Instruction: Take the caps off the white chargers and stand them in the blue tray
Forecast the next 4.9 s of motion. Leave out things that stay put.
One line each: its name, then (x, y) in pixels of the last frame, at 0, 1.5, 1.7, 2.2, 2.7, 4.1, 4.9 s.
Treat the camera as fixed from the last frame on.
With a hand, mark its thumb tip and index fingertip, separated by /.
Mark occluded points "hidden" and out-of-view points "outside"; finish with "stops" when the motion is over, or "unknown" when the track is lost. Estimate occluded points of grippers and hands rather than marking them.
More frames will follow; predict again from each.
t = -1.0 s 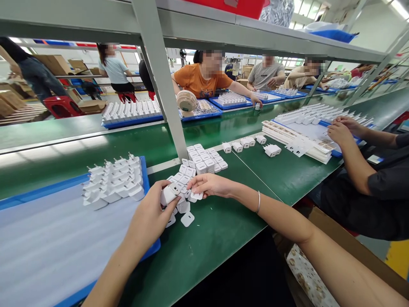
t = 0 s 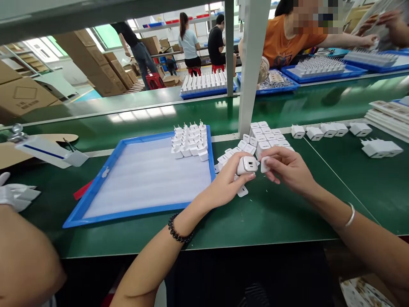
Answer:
white charger: (247, 165) (253, 167) (253, 168) (254, 171) (255, 170) (226, 172) (196, 152)
white square cap: (265, 165) (259, 168) (258, 169) (259, 172) (259, 172) (229, 169) hidden
left hand: (256, 174)/(255, 161) (260, 179)/(260, 160) (260, 179)/(259, 160) (260, 183)/(261, 162) (264, 183)/(263, 165) (230, 149)/(234, 172) (196, 157)/(193, 145)
right hand: (264, 159)/(259, 162) (261, 167)/(257, 160) (260, 167)/(260, 161) (260, 170)/(265, 164) (260, 170)/(266, 165) (262, 152)/(258, 157) (296, 126)/(299, 128)

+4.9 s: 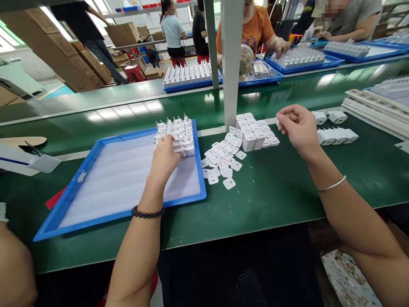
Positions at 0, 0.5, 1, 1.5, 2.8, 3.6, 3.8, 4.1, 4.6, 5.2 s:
white charger: (323, 137) (320, 137) (251, 144) (214, 151) (216, 155) (227, 161) (229, 162) (230, 163) (231, 165) (232, 167)
white square cap: (229, 183) (229, 183) (229, 183) (226, 186) (238, 160) (240, 160) (239, 160) (239, 161) (240, 164) (239, 166)
left hand: (181, 155)/(176, 142) (188, 147)/(180, 134) (241, 173)/(238, 148) (226, 157)/(216, 147) (231, 161)/(221, 149) (240, 172)/(236, 151) (243, 176)/(239, 154) (244, 177)/(241, 156) (245, 177)/(243, 157) (246, 181)/(245, 160)
right hand: (276, 117)/(279, 119) (309, 136)/(324, 126) (252, 148)/(261, 133) (229, 190)/(226, 184) (243, 164)/(242, 169) (243, 163)/(243, 153) (243, 163)/(243, 155) (243, 164)/(243, 155) (242, 165)/(242, 158) (240, 169)/(242, 150)

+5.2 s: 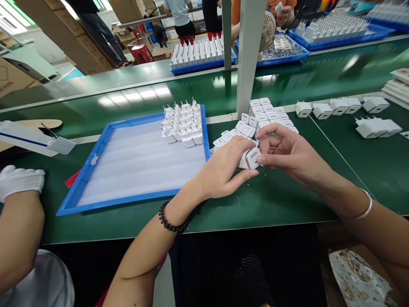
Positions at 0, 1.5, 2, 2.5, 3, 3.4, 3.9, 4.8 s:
white charger: (247, 159) (227, 166) (199, 130) (177, 141) (178, 144) (176, 144) (176, 144) hidden
white square cap: (254, 158) (231, 162) (202, 125) hidden hidden hidden hidden hidden
white charger: (367, 129) (367, 129) (367, 129) (366, 130) (327, 132) (269, 135) (234, 147) (239, 152)
white square cap: (265, 164) (265, 164) (265, 164) (265, 164) (265, 164) (265, 164) (265, 159) (254, 149)
left hand: (261, 175)/(261, 150) (248, 161)/(240, 173) (208, 124)/(207, 129) (184, 148)/(174, 137) (178, 145)/(173, 131) (252, 160)/(244, 128) (251, 153)/(246, 147) (253, 159)/(240, 146)
right hand: (256, 161)/(259, 140) (263, 130)/(269, 135) (262, 142)/(269, 144) (346, 123)/(378, 122) unknown

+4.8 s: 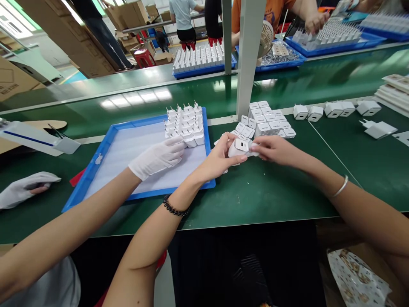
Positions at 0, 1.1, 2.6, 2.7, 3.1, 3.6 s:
white charger: (238, 148) (242, 156) (247, 161) (247, 160) (239, 159) (235, 156)
white square cap: (253, 148) (253, 155) (254, 163) (250, 161) (241, 159) (237, 158)
left hand: (252, 157)/(240, 145) (258, 166)/(251, 154) (262, 175)/(257, 161) (261, 175)/(254, 160) (255, 172)/(251, 162) (238, 145)/(246, 158)
right hand: (250, 149)/(255, 155) (254, 155)/(250, 149) (251, 166)/(254, 154) (256, 156)/(253, 153) (261, 139)/(249, 151) (258, 134)/(249, 149)

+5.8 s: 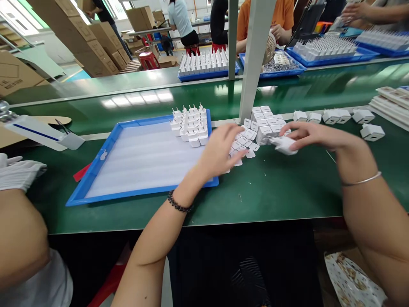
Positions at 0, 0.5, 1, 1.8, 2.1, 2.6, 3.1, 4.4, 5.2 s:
white charger: (285, 145) (256, 158) (240, 155) (238, 146) (235, 142) (235, 144) (239, 143) (246, 149) (248, 150)
white square cap: hidden hidden (248, 148) (255, 139) (256, 140) (254, 144) (265, 139) (258, 148) (256, 150)
left hand: (246, 149)/(245, 133) (251, 164)/(246, 156) (238, 163)/(241, 158) (249, 156)/(244, 143) (241, 140)/(236, 141) (242, 149)/(232, 143) (245, 139)/(247, 139) (255, 159)/(254, 144) (257, 162)/(256, 145)
right hand: (285, 149)/(280, 138) (250, 147)/(251, 151) (249, 151)/(252, 156) (254, 137)/(252, 142) (257, 138)/(255, 134) (252, 144)/(263, 152) (260, 139)/(261, 136) (258, 149)/(250, 144) (257, 151)/(248, 145)

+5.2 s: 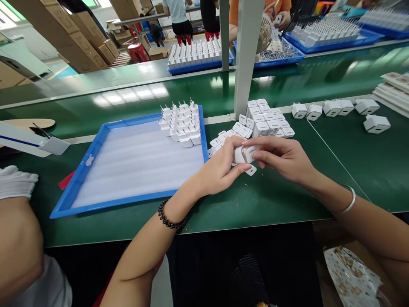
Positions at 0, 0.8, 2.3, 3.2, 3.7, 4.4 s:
white charger: (241, 154) (243, 157) (237, 165) (170, 139) (176, 141) (174, 144)
white square cap: (251, 153) (251, 155) (239, 163) hidden hidden hidden
white charger: (377, 124) (377, 124) (377, 124) (377, 124) (377, 124) (323, 92)
left hand: (252, 166)/(250, 147) (253, 170)/(252, 151) (253, 168)/(246, 163) (172, 147)/(169, 138) (177, 148)/(175, 135) (230, 145)/(220, 114)
right hand: (252, 154)/(242, 148) (251, 157)/(245, 141) (263, 126)/(258, 132) (272, 118)/(270, 124) (314, 105)/(314, 102) (315, 98)/(328, 86)

